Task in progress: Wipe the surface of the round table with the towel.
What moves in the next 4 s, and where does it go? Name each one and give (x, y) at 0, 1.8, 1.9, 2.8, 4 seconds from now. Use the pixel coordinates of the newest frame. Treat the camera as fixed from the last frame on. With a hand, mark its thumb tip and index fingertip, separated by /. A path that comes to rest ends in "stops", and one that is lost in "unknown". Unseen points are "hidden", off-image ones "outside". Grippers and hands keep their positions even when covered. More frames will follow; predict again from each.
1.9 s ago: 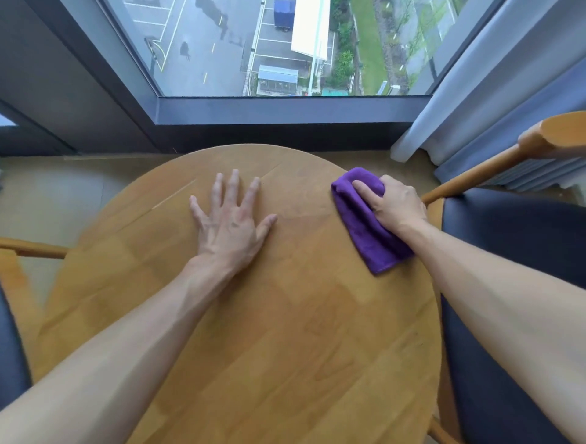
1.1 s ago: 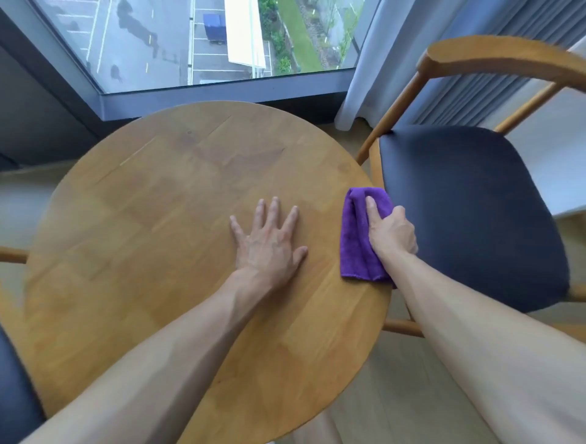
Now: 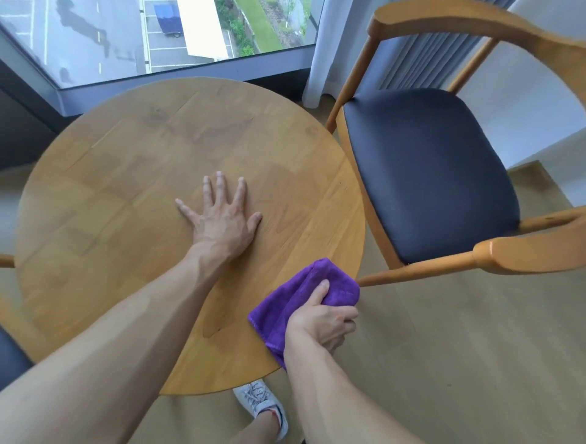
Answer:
purple towel: (298, 302) hidden (239, 345) (279, 323) (279, 122)
left hand: (258, 210)/(240, 176) (244, 279)/(236, 226) (244, 278)/(235, 226) (258, 261)/(237, 221) (250, 128)/(244, 118)

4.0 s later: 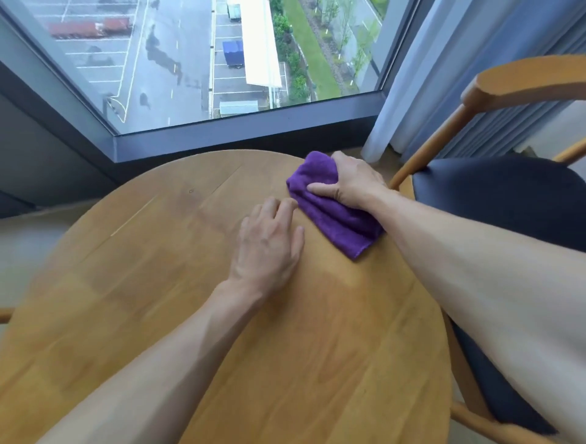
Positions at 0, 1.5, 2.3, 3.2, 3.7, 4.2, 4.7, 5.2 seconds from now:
purple towel: (335, 207) (194, 174) (84, 270) outside outside outside outside outside
left hand: (298, 226)/(291, 209) (186, 159)/(172, 171) (64, 252)/(56, 275) outside outside outside outside outside
right hand: (305, 186)/(331, 172) (313, 164)/(319, 169) (196, 199)/(202, 170) outside outside outside (299, 383)/(279, 356) (304, 378)/(297, 354)

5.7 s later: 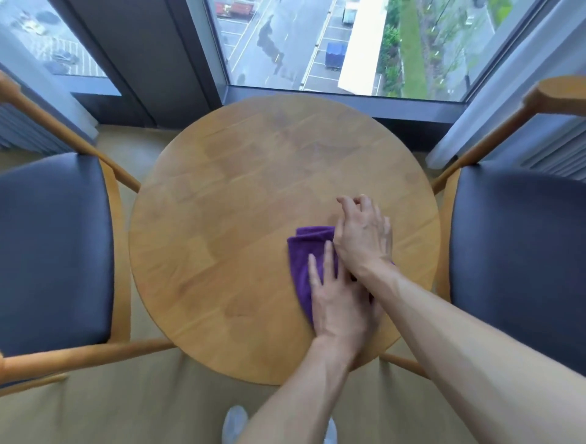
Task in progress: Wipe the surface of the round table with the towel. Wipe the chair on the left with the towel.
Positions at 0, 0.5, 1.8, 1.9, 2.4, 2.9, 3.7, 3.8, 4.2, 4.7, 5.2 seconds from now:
purple towel: (320, 270) (176, 184) (378, 246) (363, 278) (188, 253) (202, 250) outside outside (15, 188) outside outside
left hand: (373, 291)/(363, 255) (211, 190)/(192, 171) (402, 289)/(420, 251) (378, 325)/(398, 289) (213, 277)/(200, 250) (180, 244)/(188, 225) outside outside (7, 210)/(15, 184) outside outside
right hand: (343, 218)/(341, 203) (309, 181)/(311, 165) (406, 201)/(418, 187) (383, 207)/(397, 190) (283, 247)/(284, 238) (234, 200)/(229, 220) (20, 227)/(17, 203) (32, 228)/(32, 203) (59, 205)/(58, 193) (52, 203)/(52, 182) (56, 205)/(50, 180)

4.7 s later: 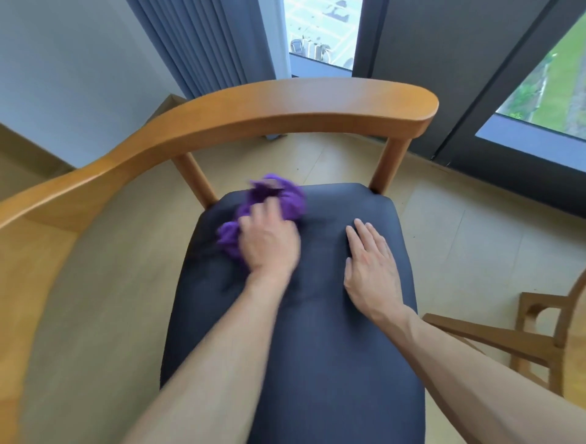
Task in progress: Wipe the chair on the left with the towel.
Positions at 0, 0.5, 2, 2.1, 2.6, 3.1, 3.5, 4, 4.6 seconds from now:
purple towel: (266, 212) (244, 200) (406, 241) (410, 321) (403, 276) (335, 280) outside (316, 271) (232, 268)
left hand: (279, 224)/(273, 210) (246, 208)/(241, 188) (404, 259)/(412, 243) (415, 349)/(429, 329) (397, 306)/(412, 275) (320, 292)/(341, 270) outside (313, 303)/(322, 273) (228, 301)/(240, 263)
right hand: (353, 258)/(352, 226) (360, 265)/(356, 227) (433, 314)/(426, 292) (441, 315)/(427, 304) (446, 297)/(425, 292) (386, 317)/(402, 302) (386, 316)/(398, 299) (368, 281)/(398, 281) (367, 280)/(397, 282)

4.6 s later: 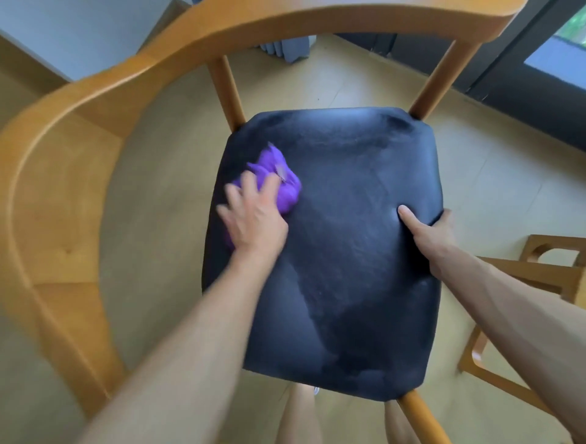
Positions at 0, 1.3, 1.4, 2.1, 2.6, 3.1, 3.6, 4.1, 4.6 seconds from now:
purple towel: (268, 188) (252, 152) (302, 167) (262, 211) (228, 260) (206, 271) (323, 316) (276, 314) (385, 279)
left hand: (265, 218)/(276, 184) (249, 162)/(251, 137) (293, 192)/(303, 169) (251, 229)/(263, 213) (234, 281)/(225, 253) (204, 277)/(195, 257) (317, 309)/(312, 287) (285, 298)/(265, 297) (345, 256)/(334, 239)
right hand: (399, 206)/(425, 212) (407, 209)/(443, 187) (392, 212)/(397, 170) (304, 195)/(305, 155) (306, 194)/(307, 153) (304, 195)/(303, 154) (299, 216)/(303, 157) (323, 243)/(314, 208) (380, 241)/(385, 205)

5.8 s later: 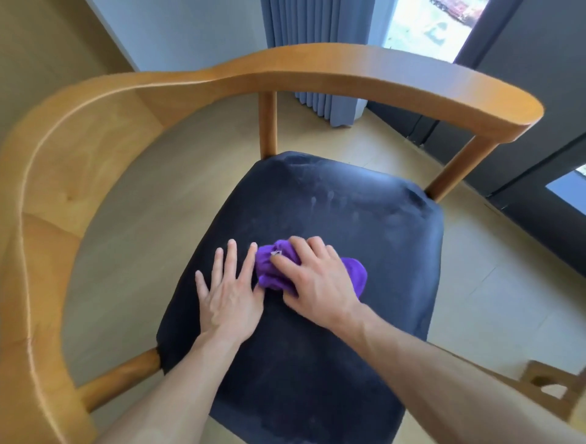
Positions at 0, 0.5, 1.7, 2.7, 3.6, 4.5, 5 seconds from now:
purple towel: (302, 269) (297, 195) (396, 200) (333, 425) outside (389, 218) (351, 207)
left hand: (261, 277)/(249, 241) (264, 277)/(249, 241) (271, 276)/(259, 248) (282, 348)/(312, 306) (267, 311)/(307, 305) (303, 188)/(307, 174) (355, 190)/(354, 183)
right hand: (287, 285)/(281, 261) (287, 205)/(289, 183) (392, 205)/(392, 184) outside/(329, 401) outside (396, 199)/(413, 195) (372, 189)/(371, 186)

